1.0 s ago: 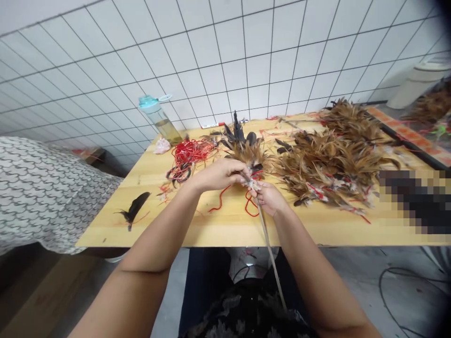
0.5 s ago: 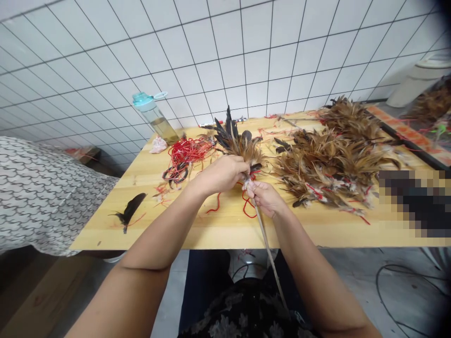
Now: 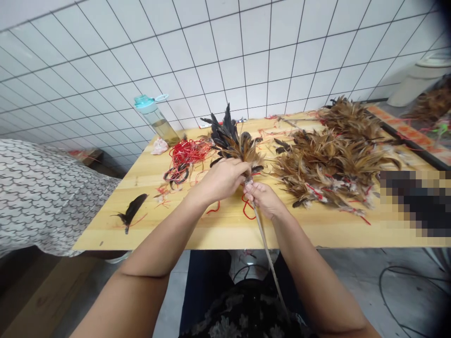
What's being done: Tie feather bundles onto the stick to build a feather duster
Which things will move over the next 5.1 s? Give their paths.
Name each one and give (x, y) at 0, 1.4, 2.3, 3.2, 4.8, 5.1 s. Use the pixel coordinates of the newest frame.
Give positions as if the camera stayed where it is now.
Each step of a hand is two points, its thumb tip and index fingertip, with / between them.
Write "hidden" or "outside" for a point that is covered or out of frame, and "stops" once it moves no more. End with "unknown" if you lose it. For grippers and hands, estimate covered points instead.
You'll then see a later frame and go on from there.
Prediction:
feather duster on a stick: (247, 169) (247, 150) (260, 165) (262, 172) (245, 160) (234, 164)
red tying string: (247, 206) (241, 197) (235, 185) (227, 166) (235, 203) (236, 191)
left hand: (242, 178)/(249, 176) (240, 190)/(248, 178) (220, 181)/(226, 182) (215, 165)/(215, 167) (229, 186)/(238, 173) (249, 203)/(257, 199)
right hand: (245, 184)/(246, 194) (244, 169)/(254, 180) (265, 185)/(267, 191) (262, 202)/(277, 216) (241, 189)/(254, 202) (231, 193)/(247, 208)

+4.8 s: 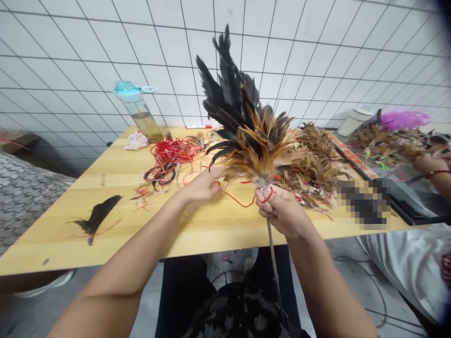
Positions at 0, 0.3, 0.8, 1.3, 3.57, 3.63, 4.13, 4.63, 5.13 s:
feather duster on a stick: (259, 164) (251, 167) (256, 168) (249, 175) (253, 170) (253, 168) (257, 165) (256, 170) (241, 176)
red tying string: (240, 203) (245, 192) (231, 190) (233, 196) (224, 204) (224, 207) (223, 199) (228, 220) (229, 220)
left hand: (228, 187)/(237, 176) (255, 203)/(259, 200) (224, 183)/(224, 190) (223, 180)/(221, 181) (230, 180)/(231, 194) (227, 178)/(227, 193) (218, 170)/(215, 183) (260, 193)/(253, 196) (250, 183)/(251, 186)
right hand: (258, 189)/(263, 201) (252, 192)/(259, 206) (255, 192)/(257, 200) (252, 202)/(252, 210) (249, 184)/(256, 192) (250, 184)/(256, 192) (252, 184)/(258, 193) (264, 190)/(262, 190) (252, 191)/(251, 196)

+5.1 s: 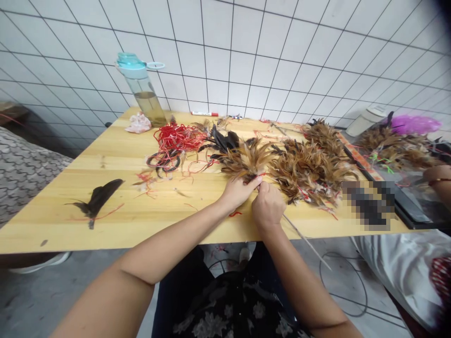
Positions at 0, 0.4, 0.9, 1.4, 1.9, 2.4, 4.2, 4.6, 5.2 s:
feather duster on a stick: (252, 169) (246, 168) (246, 171) (251, 168) (252, 161) (269, 163) hidden (263, 183) (254, 168)
red tying string: (236, 213) (234, 213) (233, 206) (235, 205) (234, 203) (238, 194) (235, 201) stops
small brown feather bundle: hidden hidden hidden hidden hidden hidden (313, 190) (323, 166) (258, 165)
left hand: (261, 177)/(260, 181) (257, 179)/(256, 182) (256, 182)/(254, 184) (260, 182)/(252, 188) (258, 174)/(250, 183) (255, 169)/(252, 176) (304, 199)/(302, 197) (305, 167)/(310, 164) (242, 174)/(249, 178)
right hand: (261, 185)/(259, 191) (255, 192)/(253, 190) (255, 192)/(253, 201) (254, 186)/(249, 197) (256, 179)/(253, 188) (267, 175)/(263, 184) unknown

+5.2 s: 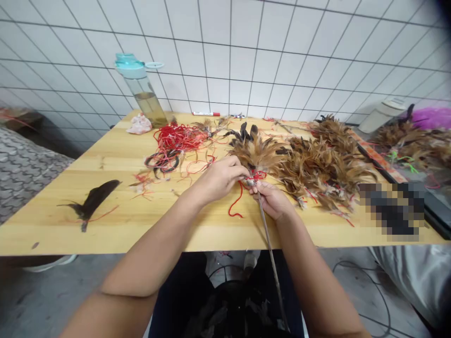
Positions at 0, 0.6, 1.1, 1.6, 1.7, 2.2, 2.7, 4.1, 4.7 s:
feather duster on a stick: (255, 167) (249, 168) (247, 167) (249, 167) (251, 168) (256, 164) (249, 164) (266, 164) (278, 166)
red tying string: (236, 201) (236, 201) (236, 201) (236, 201) (236, 201) (236, 201) (235, 203) (242, 209) (272, 188)
left hand: (241, 174)/(250, 177) (242, 175)/(247, 181) (241, 178)/(244, 183) (244, 178)/(253, 176) (244, 175)/(255, 162) (251, 176)/(242, 178) (249, 174)/(244, 182) (265, 198)/(265, 183) (261, 192)/(261, 200)
right hand: (253, 183)/(255, 189) (249, 188)/(249, 193) (247, 191)/(242, 192) (247, 187)/(244, 190) (248, 186)/(246, 191) (254, 181)/(254, 188) (248, 185)/(247, 193) (268, 183)/(271, 193) (284, 187)/(282, 195)

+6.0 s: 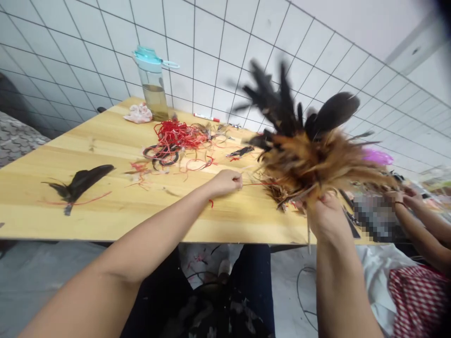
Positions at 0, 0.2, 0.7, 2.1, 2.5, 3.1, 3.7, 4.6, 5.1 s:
feather duster on a stick: (310, 169) (317, 150) (284, 170) (267, 172) (266, 173) (245, 169) stops
red tying string: (252, 185) (263, 195) (251, 174) (243, 191) (247, 199) (236, 208) (234, 202) stops
left hand: (241, 186)/(240, 189) (247, 203)/(246, 208) (248, 172)/(243, 176) (251, 173)/(240, 182) (260, 181)/(253, 189) (258, 181)/(258, 179) (252, 181)/(251, 183) (252, 183)/(253, 181) (251, 181)/(251, 178)
right hand: (302, 189)/(303, 198) (304, 167)/(309, 173) (278, 185)/(282, 183) (263, 190)/(269, 196) (267, 187)/(265, 196) (253, 188)/(247, 187) (245, 193)/(242, 198) (255, 187)/(250, 189) (272, 180)/(263, 172)

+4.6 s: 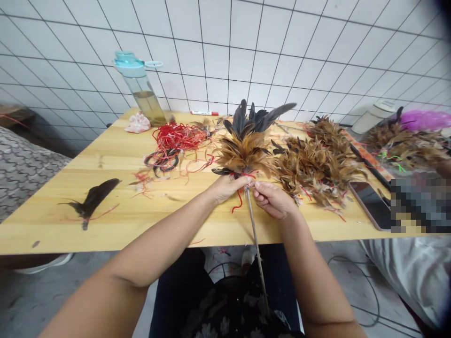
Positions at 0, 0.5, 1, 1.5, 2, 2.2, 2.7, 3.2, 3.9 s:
left hand: (252, 179)/(255, 176) (251, 176)/(253, 173) (250, 176)/(252, 172) (250, 177)/(252, 173) (250, 178)/(252, 175) (250, 178)/(251, 175) (249, 179)/(247, 182) stops
right hand: (255, 183)/(252, 185) (276, 173)/(267, 164) (291, 170)/(280, 161) (307, 171)/(290, 158) (314, 172)/(290, 158) (316, 172)/(292, 161) (300, 175)/(297, 198) (298, 172)/(291, 166) (290, 171)/(268, 176)

